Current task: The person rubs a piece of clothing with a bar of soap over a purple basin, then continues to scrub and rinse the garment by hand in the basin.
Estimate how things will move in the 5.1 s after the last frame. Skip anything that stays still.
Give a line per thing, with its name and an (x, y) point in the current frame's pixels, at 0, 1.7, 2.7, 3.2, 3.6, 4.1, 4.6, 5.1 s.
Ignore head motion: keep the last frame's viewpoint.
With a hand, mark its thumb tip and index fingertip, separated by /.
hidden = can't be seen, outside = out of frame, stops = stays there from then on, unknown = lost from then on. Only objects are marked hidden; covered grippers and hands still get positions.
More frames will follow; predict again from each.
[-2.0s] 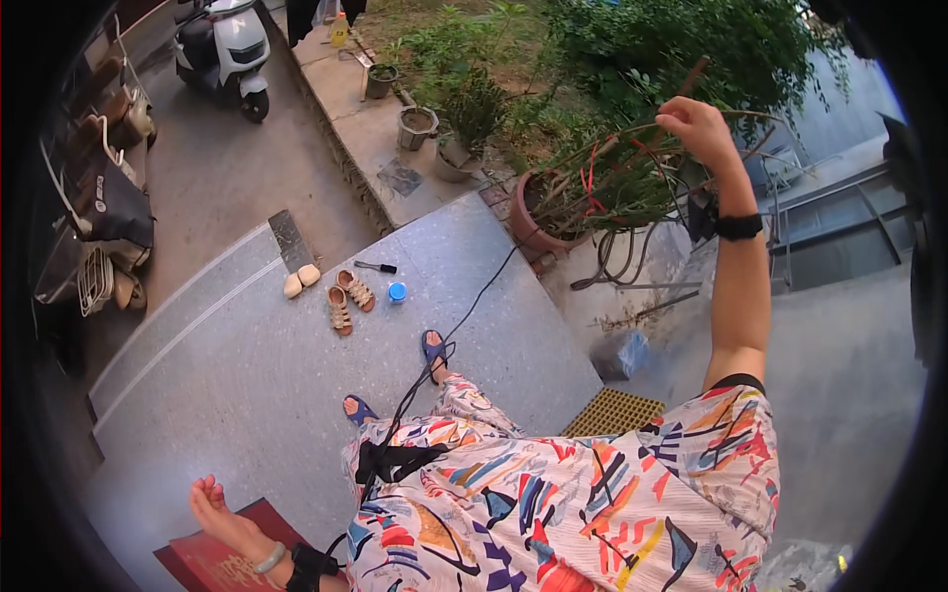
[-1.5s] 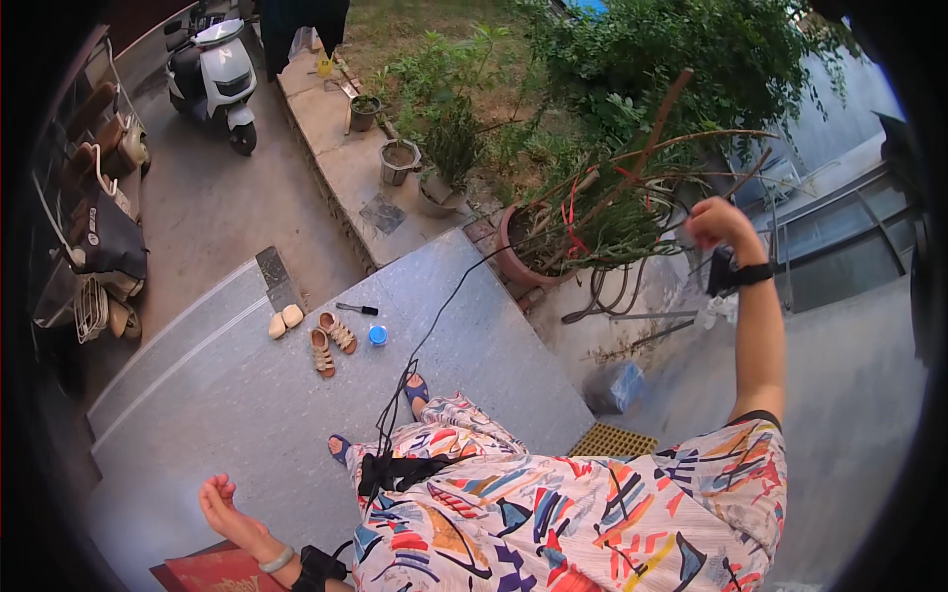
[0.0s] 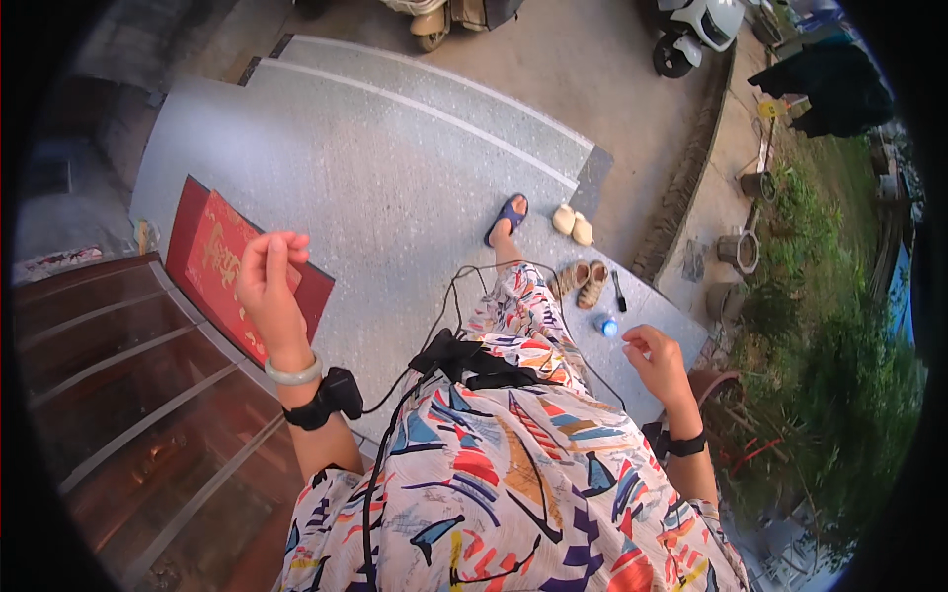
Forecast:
left hand: (277, 237)/(289, 237) outside outside outside outside outside outside outside
right hand: (629, 349)/(632, 338) (642, 73)/(642, 73) (643, 13)/(644, 24) outside/(649, 3) outside outside outside outside

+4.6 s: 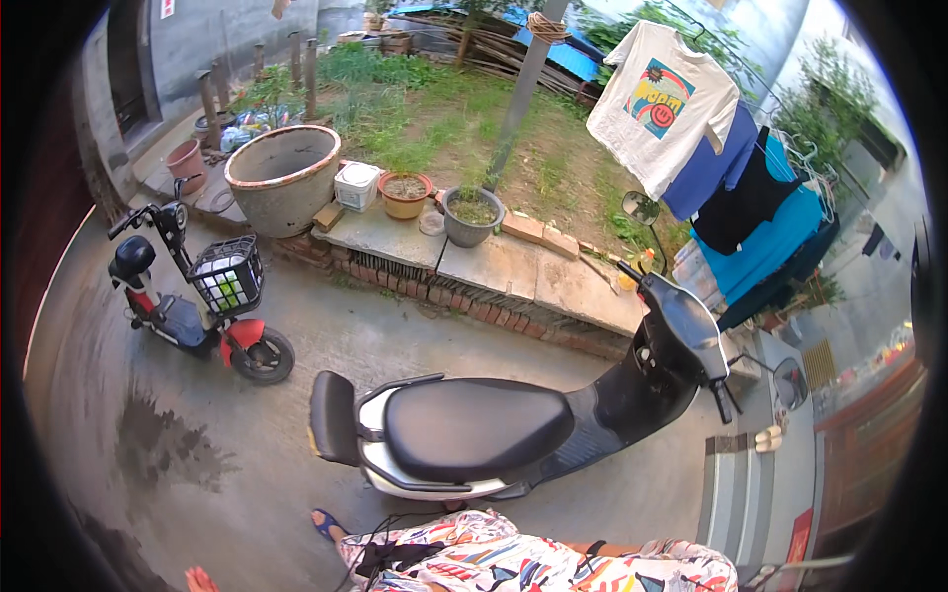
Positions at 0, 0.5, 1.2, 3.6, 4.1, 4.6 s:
left hand: (188, 572)/(194, 569) (147, 556)/(151, 553) unknown
right hand: (546, 547)/(548, 546) (437, 570)/(439, 569) (317, 462)/(317, 462) unknown

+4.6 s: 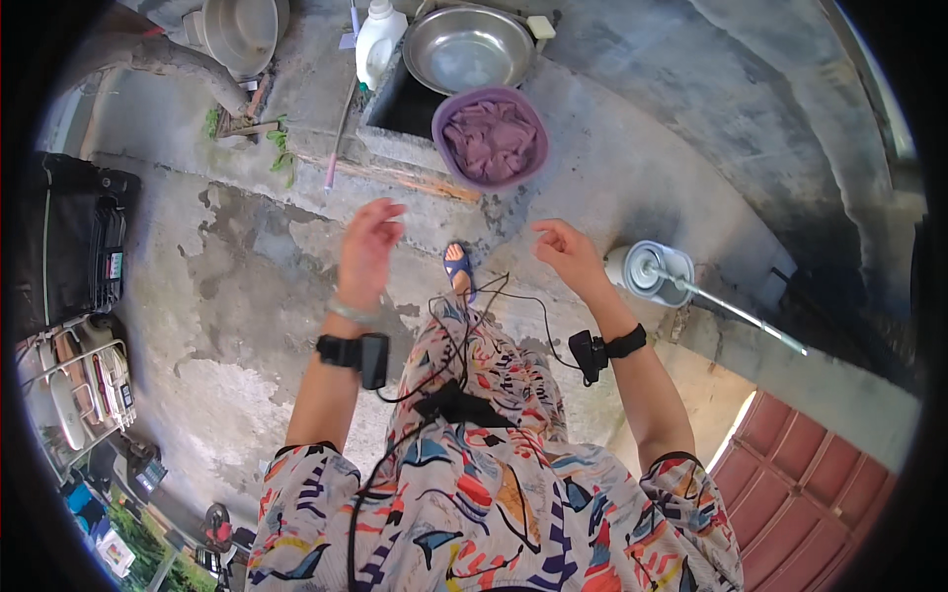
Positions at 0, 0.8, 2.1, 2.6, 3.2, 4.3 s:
mauve pink garment: (490, 141) (485, 153) (476, 129) (492, 115) (510, 116) (497, 147)
left hand: (375, 212)/(386, 201) (494, 180)/(470, 148) (512, 120)/(509, 122) (499, 179)/(484, 180) (481, 171)/(477, 171) (474, 161)/(469, 159)
right hand: (537, 251)/(536, 231) (511, 172)/(489, 142) (499, 143)/(487, 126) (512, 91)/(506, 87) (522, 72)/(518, 80) (506, 132)/(500, 123)

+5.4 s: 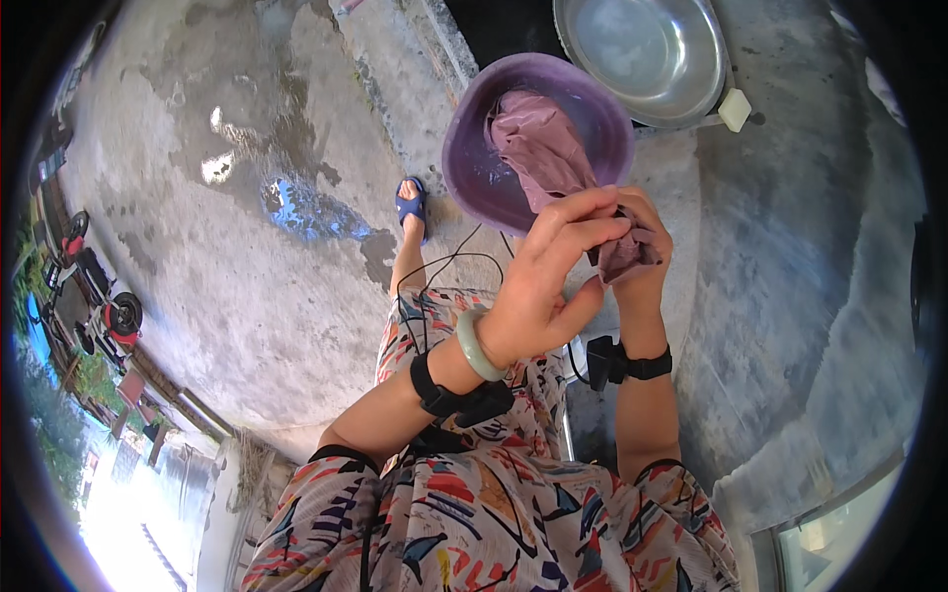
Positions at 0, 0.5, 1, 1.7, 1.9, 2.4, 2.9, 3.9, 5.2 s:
mauve pink garment: (555, 166) (609, 204) (575, 151) (559, 144) (567, 153) (565, 160) (559, 145) (557, 148) (481, 147)
left hand: (584, 268)/(612, 214) (515, 164)/(537, 138) (516, 130)/(544, 119) (539, 149)/(553, 128) (530, 155)/(549, 131) (545, 165)/(562, 132) (528, 125)/(550, 109) (548, 176)/(550, 156) (455, 159)/(454, 126)
right hand: (590, 233)/(609, 189) (674, 223)/(665, 197) (614, 178)/(635, 147) (579, 181)/(605, 158) (614, 160)/(634, 135) (613, 166)/(606, 137) (600, 186)/(618, 150) (592, 183)/(603, 164) (713, 106)/(730, 97)

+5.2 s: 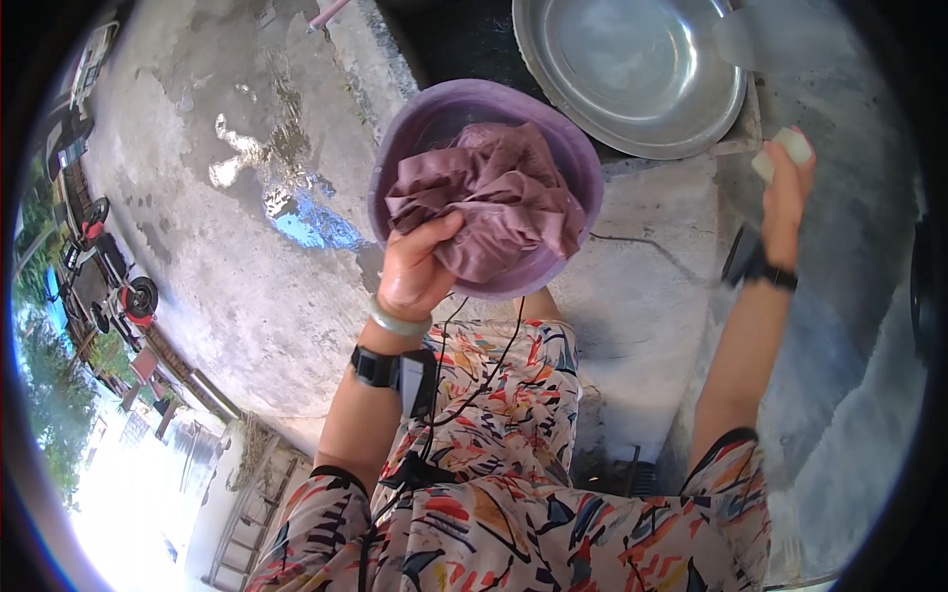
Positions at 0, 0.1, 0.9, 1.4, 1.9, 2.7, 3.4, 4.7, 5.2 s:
mauve pink garment: (492, 200) (502, 194) (524, 188) (557, 170) (536, 204) (514, 159) (522, 203) (506, 198) (497, 190)
pale bar of soap: (784, 152) (757, 179) (572, 159) (470, 225) (642, 162) (510, 198) (621, 158) (620, 193) (577, 303)
left hand: (458, 218)/(460, 169) (476, 218)/(479, 172) (506, 192)/(553, 179) (475, 205)/(526, 187) (452, 178)/(524, 162) (489, 172)/(545, 167) (470, 180)/(537, 170) (453, 169)/(505, 153) (422, 125)/(468, 167)
right hand: (772, 145)/(790, 135) (730, 174)/(757, 141) (524, 168)/(559, 127) (456, 234)/(478, 172) (615, 146)/(643, 126) (491, 207)/(520, 149) (587, 145)/(617, 123) (636, 179)/(611, 140) (584, 317)/(561, 210)

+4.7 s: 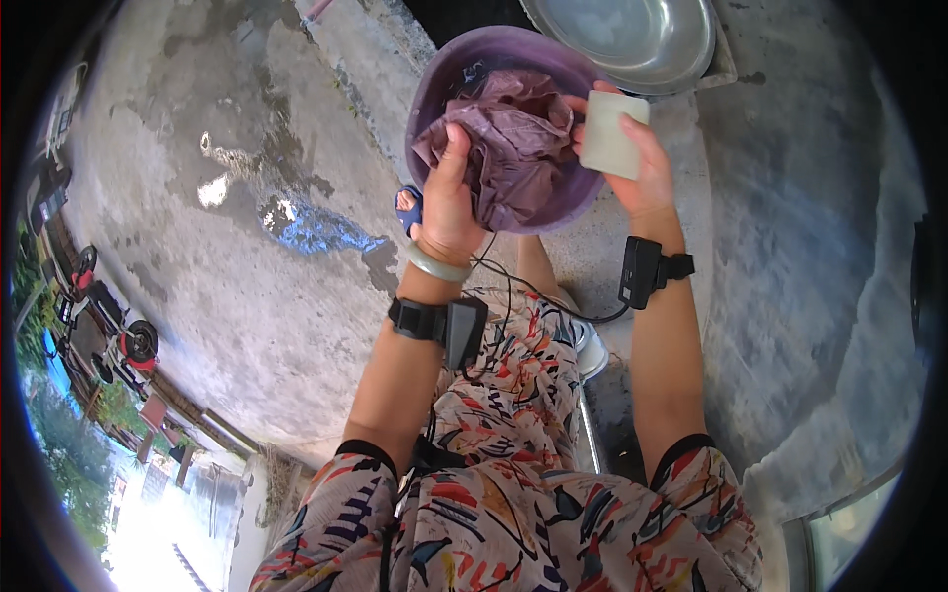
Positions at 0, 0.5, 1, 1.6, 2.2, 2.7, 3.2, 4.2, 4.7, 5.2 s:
mauve pink garment: (507, 148) (499, 132) (487, 136) (480, 106) (492, 147) (488, 143) (493, 106) (517, 171) (512, 155) (506, 119)
pale bar of soap: (613, 133) (602, 204) (523, 215) (506, 124) (511, 100) (561, 153) (499, 140) (586, 111) (590, 177) (625, 109)
left hand: (451, 124)/(498, 108) (421, 77)/(467, 115) (404, 97)/(459, 61) (481, 104)/(523, 98) (479, 123)/(520, 114) (429, 99)/(495, 77) (485, 124)/(528, 107) (455, 120)/(517, 109) (390, 108)/(505, 92) (461, 72)/(520, 70)
right hand: (625, 117)/(595, 91) (611, 228)/(565, 136) (520, 244)/(500, 178) (470, 148)/(495, 80) (479, 114)/(515, 65) (533, 188)/(533, 121) (465, 162)/(501, 88) (562, 97)/(580, 76) (585, 183)/(561, 123) (620, 72)/(607, 64)

